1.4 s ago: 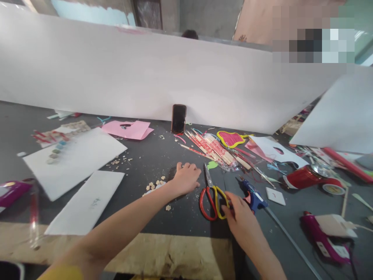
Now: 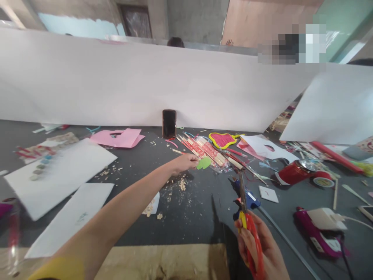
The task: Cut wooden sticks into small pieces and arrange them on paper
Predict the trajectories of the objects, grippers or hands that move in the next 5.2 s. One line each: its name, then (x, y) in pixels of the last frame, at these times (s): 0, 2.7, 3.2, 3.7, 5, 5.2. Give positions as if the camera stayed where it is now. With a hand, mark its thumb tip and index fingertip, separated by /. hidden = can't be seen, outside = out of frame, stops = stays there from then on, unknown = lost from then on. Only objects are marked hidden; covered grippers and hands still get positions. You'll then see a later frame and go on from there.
red and yellow scissors: (246, 222) hidden hidden hidden (169, 231) (172, 230)
green paper leaf: (203, 163) (157, 148) stops
short wooden stick: hidden hidden hidden (213, 119) (168, 210) (168, 213)

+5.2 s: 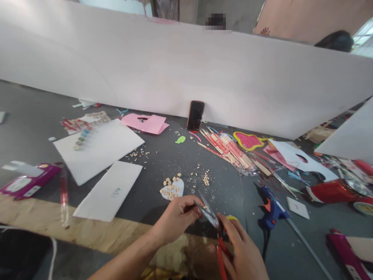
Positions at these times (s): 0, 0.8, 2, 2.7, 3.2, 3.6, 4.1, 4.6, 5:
red and yellow scissors: (220, 229) (220, 235) (286, 177) (296, 190) stops
short wooden stick: (202, 208) (203, 210) (185, 208) (185, 210) (200, 213) (202, 225) (210, 242) (197, 204) (198, 203)
red-handled pruning shears: (262, 164) (262, 164) (262, 164) (262, 163) (256, 165) (233, 213) (233, 236) (225, 229) (220, 224)
left hand: (204, 208)/(204, 215) (205, 214)/(206, 219) (183, 209)/(185, 212) (184, 211)/(186, 222) (198, 213)/(202, 224) (203, 225)/(206, 235) (213, 243)/(215, 257) (199, 204)/(202, 209) (200, 203)/(202, 213)
right hand: (217, 242)/(217, 215) (218, 246)/(217, 219) (277, 177)/(283, 173) (256, 162)/(258, 157) (270, 200)/(255, 189) (248, 253)/(235, 221) outside/(225, 236) unknown

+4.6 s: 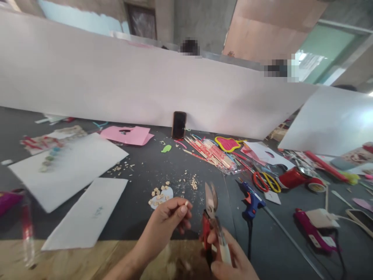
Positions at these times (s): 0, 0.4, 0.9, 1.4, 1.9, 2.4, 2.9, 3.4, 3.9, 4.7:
short wooden stick: (186, 205) (187, 203) (188, 205) (189, 210) (191, 211) (192, 213) (192, 215) (190, 211) stops
left hand: (188, 204)/(191, 208) (188, 202)/(191, 212) (189, 207)/(188, 221) (190, 210)/(185, 226) (191, 211)/(185, 230) unknown

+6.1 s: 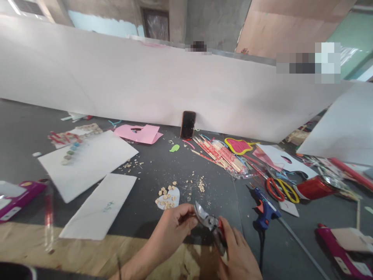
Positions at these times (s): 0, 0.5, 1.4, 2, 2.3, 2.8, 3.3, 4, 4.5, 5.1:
short wooden stick: (195, 215) (195, 216) (195, 219) (193, 217) (193, 210) (183, 209) (184, 209) (186, 211) stops
red-handled pruning shears: (214, 225) (213, 228) (212, 231) (210, 229) (206, 224) (202, 222) (203, 222) stops
left hand: (195, 216)/(199, 223) (197, 219)/(198, 235) (199, 221)/(196, 238) (197, 217)/(197, 231) (195, 212)/(194, 226) (188, 210)/(187, 222) (188, 211)/(188, 222) (188, 213)/(189, 224) (190, 215)/(190, 230) (189, 212)/(190, 228)
right hand: (225, 257)/(219, 218) (227, 263)/(221, 216) (225, 269)/(220, 221) (215, 255)/(215, 221) (206, 254)/(213, 213) (249, 235)/(257, 204) (287, 206)/(287, 193) (208, 244)/(202, 226) (216, 247)/(207, 228) (216, 250)/(210, 215)

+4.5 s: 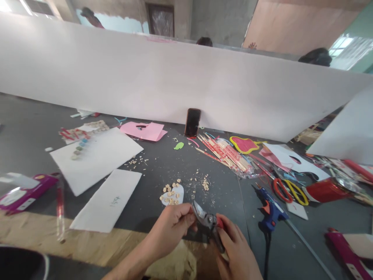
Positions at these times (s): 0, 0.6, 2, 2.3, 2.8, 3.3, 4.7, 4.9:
short wooden stick: (193, 212) (193, 211) (192, 206) (193, 209) (192, 209) (193, 208) (193, 208) (192, 204)
left hand: (195, 213)/(195, 228) (194, 211)/(195, 226) (194, 208)/(197, 217) (194, 212)/(195, 225) (193, 210)/(194, 223) (195, 209)/(196, 223) (198, 206)/(195, 222) (197, 202)/(196, 216)
right hand: (220, 246)/(211, 227) (220, 250)/(215, 214) (222, 249)/(217, 210) (223, 253)/(215, 209) (220, 247)/(212, 213) (220, 247)/(215, 209) (214, 232)/(212, 207) (212, 233)/(209, 210)

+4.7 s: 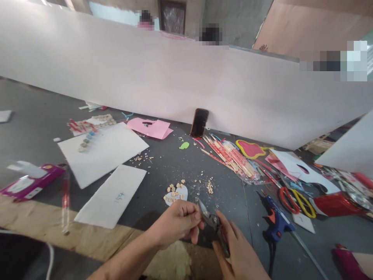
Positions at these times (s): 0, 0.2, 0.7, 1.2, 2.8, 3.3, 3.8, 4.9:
short wooden stick: (199, 212) (197, 208) (198, 203) (200, 206) hidden (193, 218) hidden hidden
red-handled pruning shears: (215, 225) (212, 221) (212, 220) (216, 217) (210, 212) (210, 212) hidden (232, 225)
left hand: (206, 211)/(201, 228) (204, 207)/(201, 221) (203, 204)/(201, 217) (203, 208)/(202, 219) outside/(262, 240) (250, 250)/(261, 250) (232, 230)/(234, 217) (194, 207)/(193, 213)
right hand: (218, 239)/(216, 212) (215, 239)/(213, 215) (216, 240)/(209, 217) (220, 232)/(218, 207) unknown

